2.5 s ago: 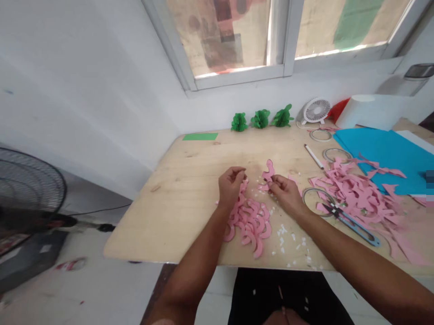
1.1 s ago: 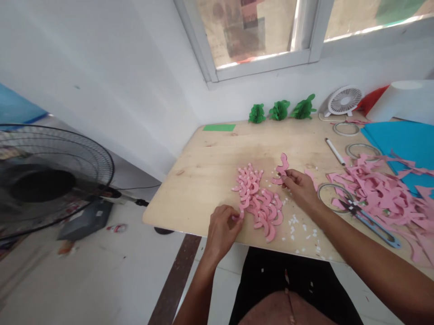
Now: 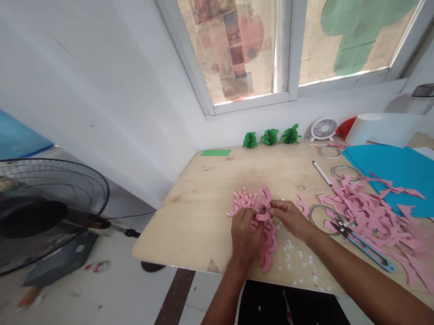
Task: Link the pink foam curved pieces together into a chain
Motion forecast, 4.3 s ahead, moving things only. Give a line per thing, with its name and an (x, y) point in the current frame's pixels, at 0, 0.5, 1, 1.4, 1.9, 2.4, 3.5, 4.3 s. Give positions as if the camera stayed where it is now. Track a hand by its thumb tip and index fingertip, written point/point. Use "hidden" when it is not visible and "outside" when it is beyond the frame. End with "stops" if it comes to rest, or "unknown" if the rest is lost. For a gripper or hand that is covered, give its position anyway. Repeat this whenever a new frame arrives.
pink foam chain: (266, 199) (261, 209) (262, 217) (260, 220) stops
curved pink foam piece: (262, 217) (258, 214) (247, 216) (261, 238) stops
left hand: (259, 221)/(260, 217) (252, 214)/(253, 209) (246, 212)/(245, 215) (256, 217)/(253, 217) (255, 211)/(253, 212) (254, 210)/(251, 213) stops
right hand: (269, 212)/(269, 217) (266, 220)/(267, 226) (266, 218)/(263, 222) (264, 225)/(262, 229) (263, 227)/(264, 234) (263, 229)/(263, 235) stops

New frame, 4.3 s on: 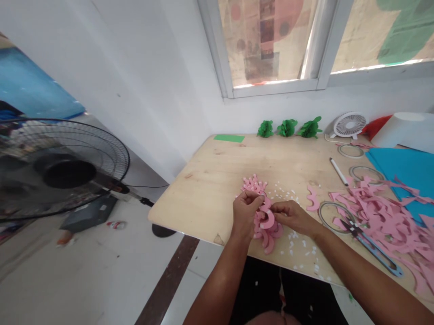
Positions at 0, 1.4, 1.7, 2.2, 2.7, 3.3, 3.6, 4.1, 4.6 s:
pink foam chain: (267, 205) (266, 207) (266, 205) (274, 204) (277, 199) stops
curved pink foam piece: (269, 219) (270, 221) (270, 220) (276, 221) (282, 215) (279, 218) (277, 220) (276, 217) (276, 215)
left hand: (265, 197)/(259, 198) (265, 200)/(263, 191) (266, 198)/(264, 190) (272, 199)/(273, 190) (276, 213)/(276, 199) (272, 211)/(275, 204) (271, 211)/(274, 205) (273, 208)/(270, 204) (273, 206)/(270, 203)
right hand: (269, 215)/(269, 222) (270, 218)/(271, 224) (274, 209)/(269, 214) (273, 206)/(273, 212) (278, 202)/(274, 205) (276, 206)/(274, 209) stops

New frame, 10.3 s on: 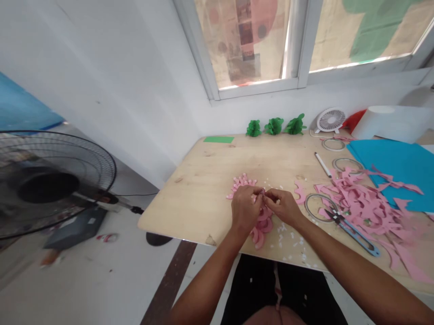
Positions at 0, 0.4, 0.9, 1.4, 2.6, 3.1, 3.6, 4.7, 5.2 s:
left hand: (259, 196)/(263, 193) (260, 196)/(262, 191) (260, 192)/(258, 184) (261, 192)/(258, 188) (263, 195)/(265, 193) (263, 193)/(266, 193) (263, 191)/(265, 193) (265, 192)/(267, 192) (265, 192)/(265, 195)
right hand: (264, 199)/(266, 206) (264, 197)/(265, 204) (263, 197)/(267, 205) (263, 200)/(264, 206) (266, 195)/(264, 199) stops

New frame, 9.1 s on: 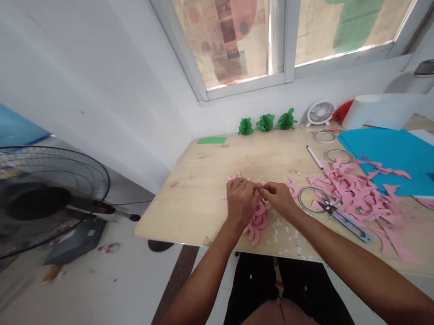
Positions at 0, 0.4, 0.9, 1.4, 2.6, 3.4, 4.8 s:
pink foam chain: (259, 190) (259, 190) (260, 190) (260, 190) (262, 187) (265, 183) (259, 171)
curved pink foam piece: (260, 209) (261, 208) (260, 208) (260, 209) (259, 203) (262, 193) (257, 184)
left hand: (257, 189)/(258, 190) (255, 189)/(256, 192) (258, 188)/(259, 189) (255, 188)/(257, 190) (261, 193)/(258, 191) (260, 191)/(261, 190) (258, 175)/(256, 174)
right hand: (260, 191)/(259, 195) (259, 189)/(260, 195) (260, 189)/(260, 195) (259, 188)/(261, 194) (263, 185)/(261, 187) (266, 180)/(265, 182) (262, 180)/(261, 181)

